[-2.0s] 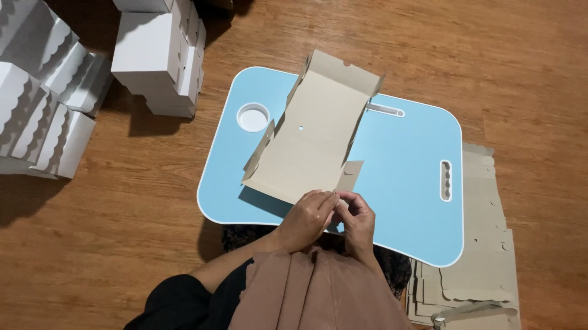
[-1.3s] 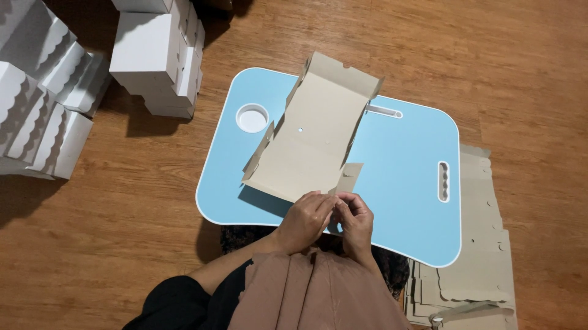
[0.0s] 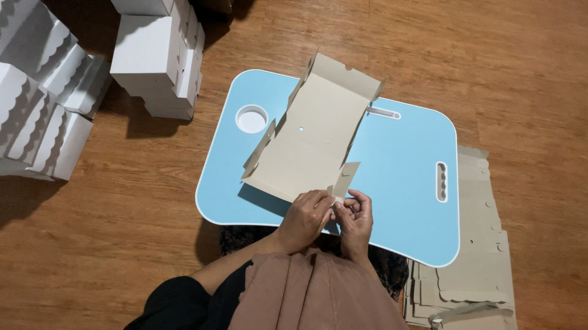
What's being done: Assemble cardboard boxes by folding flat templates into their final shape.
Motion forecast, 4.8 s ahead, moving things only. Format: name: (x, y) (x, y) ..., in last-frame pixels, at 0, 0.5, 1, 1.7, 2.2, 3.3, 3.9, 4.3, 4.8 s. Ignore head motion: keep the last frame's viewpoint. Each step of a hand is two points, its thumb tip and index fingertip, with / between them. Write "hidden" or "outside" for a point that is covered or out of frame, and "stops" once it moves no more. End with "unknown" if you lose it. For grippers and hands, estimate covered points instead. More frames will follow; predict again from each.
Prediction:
white cardboard box with brown interior: (311, 135) (310, 135) (311, 131) (309, 128) (313, 132) (348, 146) (341, 141) (339, 142) (336, 142)
left hand: (330, 210)/(334, 199) (329, 210)/(335, 199) (332, 211)/(336, 198) (318, 197)/(330, 177) (262, 175)/(258, 163) (310, 201)/(302, 178) (305, 195)/(298, 176) stops
right hand: (336, 202)/(350, 191) (336, 202)/(343, 195) (333, 200)/(337, 195) (347, 198)/(351, 188) (297, 192)/(295, 179) (332, 217)/(333, 203) (319, 208)/(316, 197) (313, 205)/(312, 196) (301, 214)/(301, 199)

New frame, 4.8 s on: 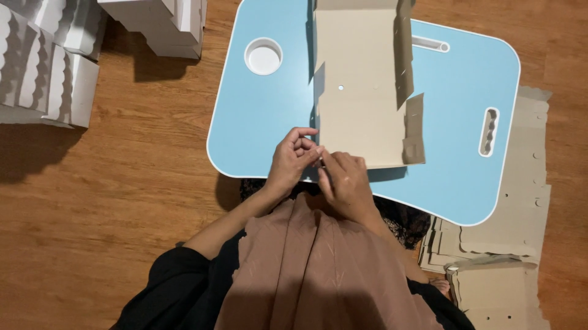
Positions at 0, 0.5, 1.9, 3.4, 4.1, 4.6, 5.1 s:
white cardboard box with brown interior: (364, 85) (354, 79) (333, 89) (362, 95) (365, 98) (369, 104) (373, 106)
left hand: (323, 150)/(318, 131) (309, 96)/(313, 79) (363, 118)/(372, 108) (276, 101)/(282, 87) (313, 117)/(313, 120) (321, 123)/(321, 126) (321, 123)/(319, 129)
right hand: (319, 170)/(320, 153) (427, 117)/(423, 112) (379, 116)/(378, 123) (444, 111)/(441, 103) (327, 109)/(329, 119) (338, 125)/(338, 134) (338, 129)/(334, 119)

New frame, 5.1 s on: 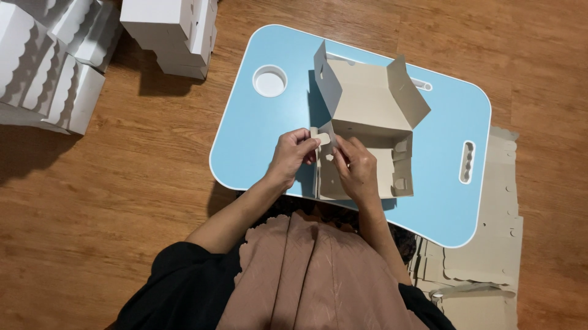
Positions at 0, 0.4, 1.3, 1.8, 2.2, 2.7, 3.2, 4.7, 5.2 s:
white cardboard box with brown interior: (367, 128) (368, 130) (362, 130) (362, 130) (361, 129) (360, 131) (359, 134) (347, 136) (358, 132)
left hand: (320, 141)/(318, 146) (323, 138)/(316, 148) (319, 141)/(314, 148) (320, 143)/(316, 149) (319, 144)/(315, 150) (318, 144)/(315, 148) (317, 137)/(315, 146) (316, 114)/(316, 103) (298, 111)/(274, 89)
right hand: (336, 146)/(332, 137) (334, 149)/(332, 132) (328, 151)/(325, 135) (326, 150)/(323, 138) (329, 150)/(326, 140) (324, 151)/(323, 141) (315, 153)/(314, 145) (397, 149)/(416, 119) (374, 148)/(437, 126)

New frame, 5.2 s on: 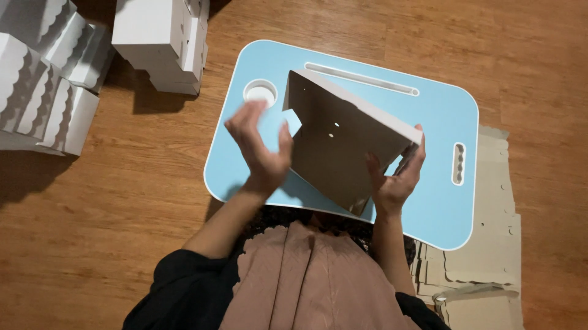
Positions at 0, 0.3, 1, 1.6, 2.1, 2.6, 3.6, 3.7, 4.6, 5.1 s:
white cardboard box with brown interior: (347, 139) (319, 148) (316, 142) (316, 140) (320, 129) (318, 133) (316, 140) (314, 140) (320, 144) (350, 151)
left hand: (286, 122)/(261, 103) (370, 209)/(344, 177) (335, 164)/(337, 167) (343, 164)/(347, 170) (347, 159)/(353, 152) (349, 160)/(351, 157) (351, 165)/(352, 165) (352, 163)/(353, 164) (360, 182)/(376, 161) (318, 147)/(287, 87)
right hand: (364, 154)/(423, 130) (352, 195)/(381, 153) (363, 173)/(366, 176) (362, 175)/(363, 169) (367, 166)/(368, 160) (367, 163)/(367, 158) (366, 165)/(367, 159) (372, 168)/(377, 162) (364, 163)/(385, 155) (412, 165)/(431, 150)

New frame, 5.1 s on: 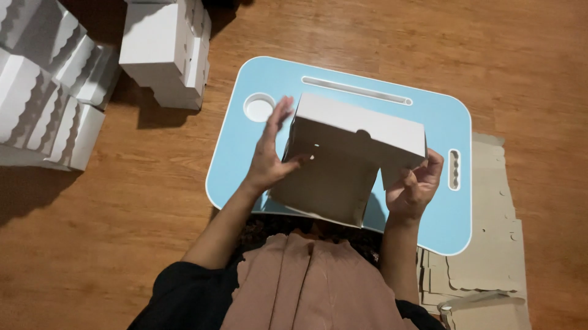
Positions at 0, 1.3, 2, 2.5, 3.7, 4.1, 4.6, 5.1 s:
white cardboard box with brown interior: (345, 158) (372, 174) (373, 173) (377, 174) (368, 169) (362, 169) (333, 155) (328, 160)
left hand: (314, 155)/(283, 99) (334, 188)/(331, 187) (331, 176)/(331, 178) (327, 172)/(330, 165) (333, 155)/(308, 108) (320, 162)/(315, 121) (280, 134)/(285, 133) (281, 129)/(289, 125)
right hand: (406, 170)/(423, 155) (350, 191)/(350, 192) (351, 189)/(345, 194) (347, 185)/(352, 178) (439, 195)/(441, 189) (389, 176)/(394, 162) (369, 151)/(364, 151) (372, 144)/(364, 133)

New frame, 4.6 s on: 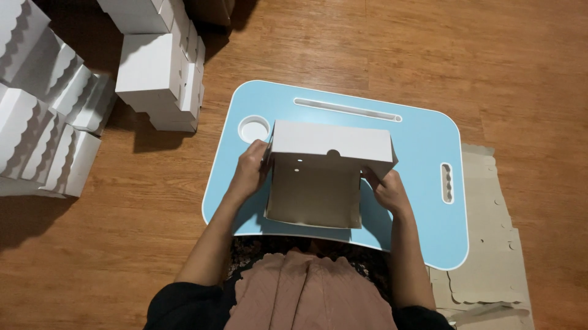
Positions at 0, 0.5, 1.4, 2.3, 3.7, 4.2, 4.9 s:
white cardboard box with brown interior: (326, 172) (322, 178) (317, 186) (317, 189) (317, 182) (315, 180) (311, 170)
left hand: (274, 154)/(278, 153) (275, 150)/(282, 146) (249, 162)/(264, 130) (287, 211)/(315, 197) (298, 206)/(319, 195) (300, 204)/(317, 192) (357, 208)/(374, 197)
right hand: (361, 167)/(356, 168) (364, 160)/(356, 151) (382, 171)/(369, 147) (346, 223)/(358, 199) (359, 214)/(382, 200) (363, 213)/(376, 192) (357, 214)/(376, 195)

